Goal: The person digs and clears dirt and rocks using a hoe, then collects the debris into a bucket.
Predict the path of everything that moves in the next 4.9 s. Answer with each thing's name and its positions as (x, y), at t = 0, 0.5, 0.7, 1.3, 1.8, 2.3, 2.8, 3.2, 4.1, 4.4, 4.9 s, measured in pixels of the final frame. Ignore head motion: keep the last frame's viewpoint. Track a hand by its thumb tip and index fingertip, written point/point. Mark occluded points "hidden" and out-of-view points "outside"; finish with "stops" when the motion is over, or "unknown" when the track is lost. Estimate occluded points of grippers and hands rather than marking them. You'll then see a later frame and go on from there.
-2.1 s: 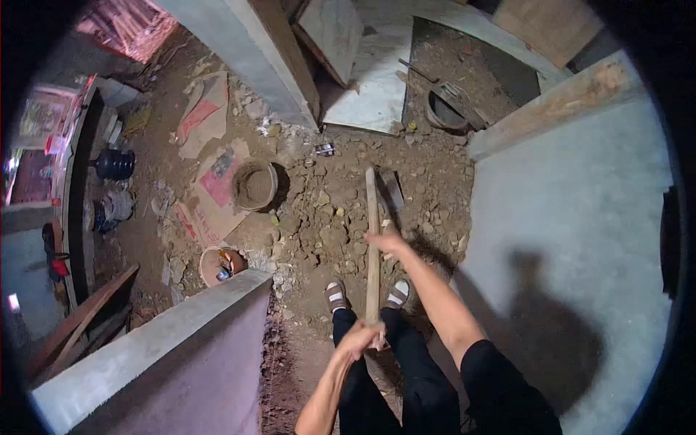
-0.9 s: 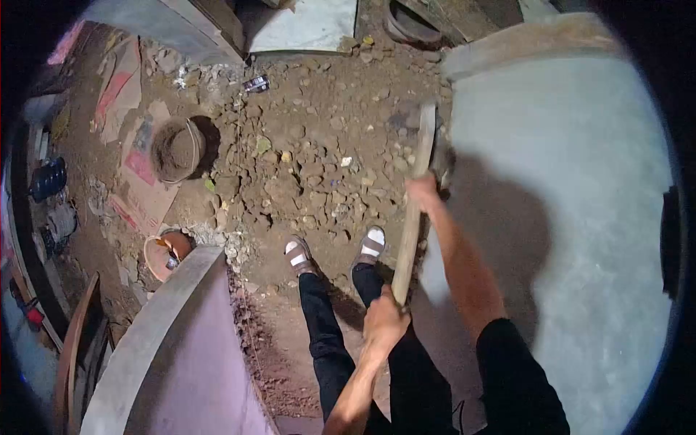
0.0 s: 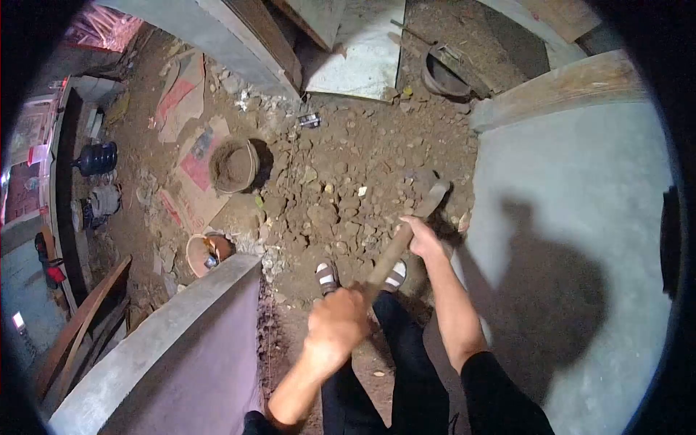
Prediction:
wooden-handled hoe: (405, 235) (363, 219) (298, 203) (208, 205) (300, 183) (420, 177) (370, 214) (347, 205) (183, 213) (223, 212) (326, 187)
left hand: (353, 315)/(351, 300) (271, 268)/(266, 278) (180, 255)/(180, 268) (206, 335)/(200, 321) (284, 324)/(279, 309) (379, 264)/(371, 250) (335, 334)/(324, 318) (268, 279)/(263, 268) (154, 333)/(148, 314) (225, 341)/(221, 327) (303, 324)/(303, 317)
right hand: (402, 216)/(402, 216) (390, 192)/(389, 192) (343, 177)/(346, 179) (215, 190)/(223, 184) (293, 175)/(310, 168) (431, 141)/(437, 147) (375, 203)/(378, 205) (370, 186)/(368, 186) (205, 181)/(206, 184) (221, 207)/(230, 199) (314, 176)/(339, 166)

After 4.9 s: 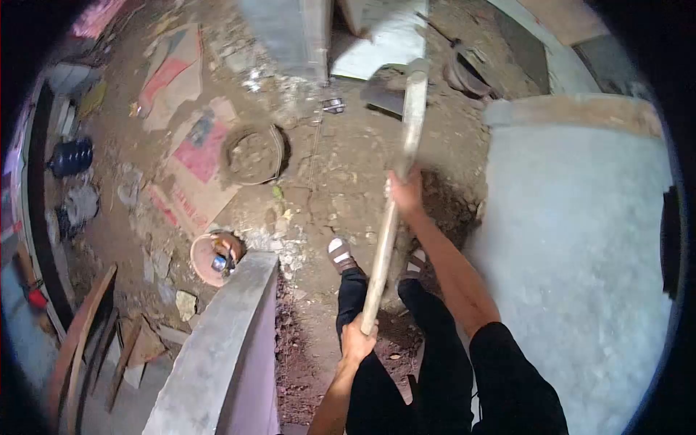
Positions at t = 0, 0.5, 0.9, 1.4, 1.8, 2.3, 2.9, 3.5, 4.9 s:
wooden-handled hoe: (400, 183) (506, 202) (486, 231) (478, 253) (476, 265) (497, 275) (350, 247) (263, 196) (446, 233)
left hand: (375, 324)/(373, 317) (477, 301)/(474, 294) (470, 325)/(468, 315) (448, 343)/(442, 334) (452, 352)/(447, 341) (524, 340)/(520, 337) (245, 416)/(250, 387) (287, 349)/(279, 344) (427, 346)/(419, 337)
right hand: (391, 171)/(409, 162) (501, 182)/(505, 178) (479, 216)/(484, 209) (470, 232)/(471, 236) (465, 243)/(471, 247) (476, 239)/(479, 245) (361, 190)/(371, 201) (248, 194)/(252, 199) (434, 222)/(434, 222)

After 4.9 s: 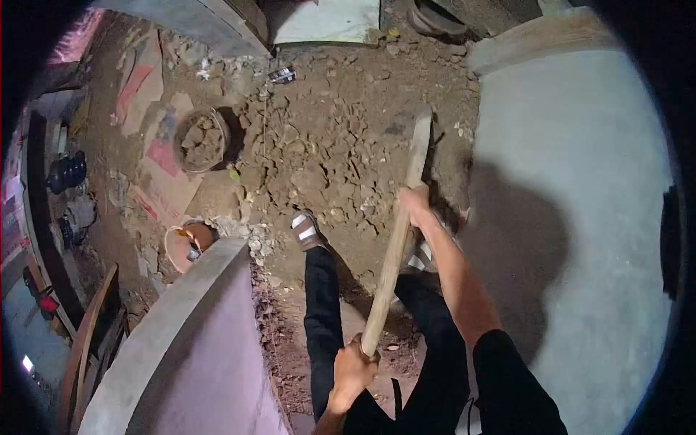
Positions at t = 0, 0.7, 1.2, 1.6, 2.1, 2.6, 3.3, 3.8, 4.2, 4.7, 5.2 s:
wooden-handled hoe: (409, 201) (414, 197) (297, 179) (189, 204) (240, 162) (354, 154) (480, 127) (485, 117) (482, 111) (490, 115) (484, 114)
left hand: (377, 355)/(367, 341) (355, 373)/(343, 339) (29, 335)/(20, 304) (84, 363)/(91, 369) (201, 342)/(211, 341) (233, 296)/(242, 281) (336, 308)/(324, 287) (325, 284)/(312, 266) (303, 265)/(292, 250) (245, 248)/(242, 241) (216, 201)/(214, 194)
right hand: (400, 188)/(401, 189) (416, 157)/(422, 160) (304, 130)/(317, 141) (168, 164)/(175, 170) (188, 176)/(189, 186) (310, 156)/(310, 155) (601, 118)/(573, 98) (550, 58)/(548, 65) (526, 67)/(541, 72) (493, 85)/(492, 90) (213, 177)/(219, 176)

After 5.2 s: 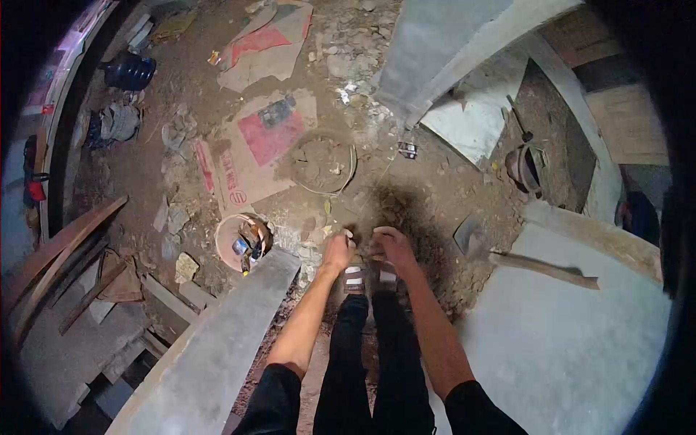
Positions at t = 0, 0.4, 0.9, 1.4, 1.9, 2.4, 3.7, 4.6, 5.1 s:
muddy bucket with wire handle: (323, 163) (323, 163) (319, 158) (137, 38) hidden hidden hidden hidden hidden
left hand: (352, 244)/(349, 236) (339, 210)/(335, 192) (323, 171)/(318, 170) unknown
right hand: (378, 234)/(376, 233) (349, 195)/(350, 194) (360, 183)/(360, 185) (370, 145)/(345, 167) unknown

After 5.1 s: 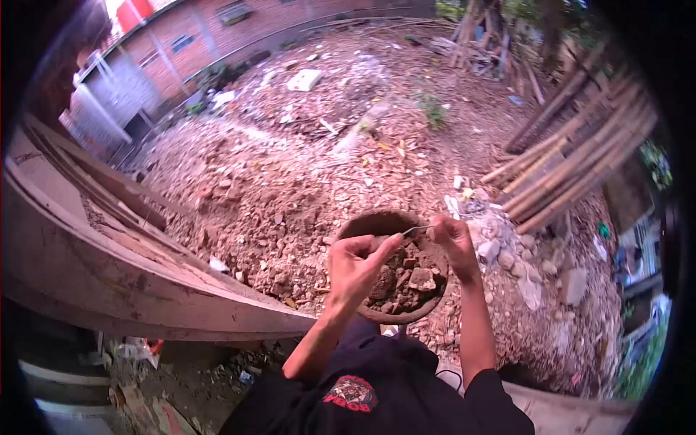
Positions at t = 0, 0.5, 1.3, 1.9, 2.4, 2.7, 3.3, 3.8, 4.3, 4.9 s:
muddy bucket with wire handle: (391, 268) (384, 260) (342, 180) (307, 143) (306, 145) (315, 154) (312, 240) (341, 386) outside outside
left hand: (399, 236)/(375, 268) (384, 248)/(376, 269) (323, 177)/(324, 186) (297, 164)/(305, 164) (295, 165)/(303, 163) (301, 160)/(304, 164) (332, 231)/(325, 231) (353, 380)/(350, 383) outside outside
right hand: (437, 223)/(432, 237) (400, 257)/(387, 260) (360, 161)/(353, 173) (314, 120)/(317, 121) (311, 123)/(317, 120) (331, 137)/(329, 141) (315, 209)/(325, 227) (330, 368)/(334, 366) outside outside

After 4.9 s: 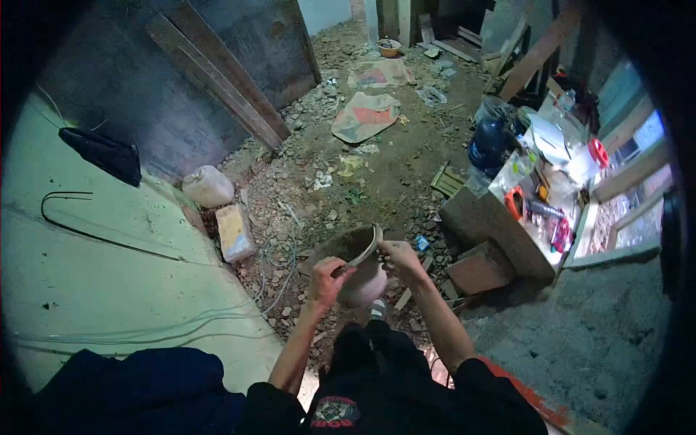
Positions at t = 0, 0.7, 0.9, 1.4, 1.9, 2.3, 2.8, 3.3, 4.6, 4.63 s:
muddy bucket with wire handle: (350, 264) (331, 51) (344, 29) (370, 9) (363, 11) (354, 18) (352, 46) (349, 62) outside outside
left hand: (354, 272)/(345, 266) (335, 101)/(335, 93) (344, 74)/(344, 69) (368, 36)/(368, 33) (355, 32)/(351, 33) (356, 35)/(358, 37) (355, 55)/(356, 56) (352, 62)/(352, 66) outside outside
right hand: (380, 240)/(376, 251) (353, 71)/(356, 77) (361, 48)/(366, 52) (383, 29)/(384, 29) (375, 20)/(375, 22) (364, 19)/(366, 22) (363, 47)/(365, 49) (362, 68)/(366, 69) outside outside

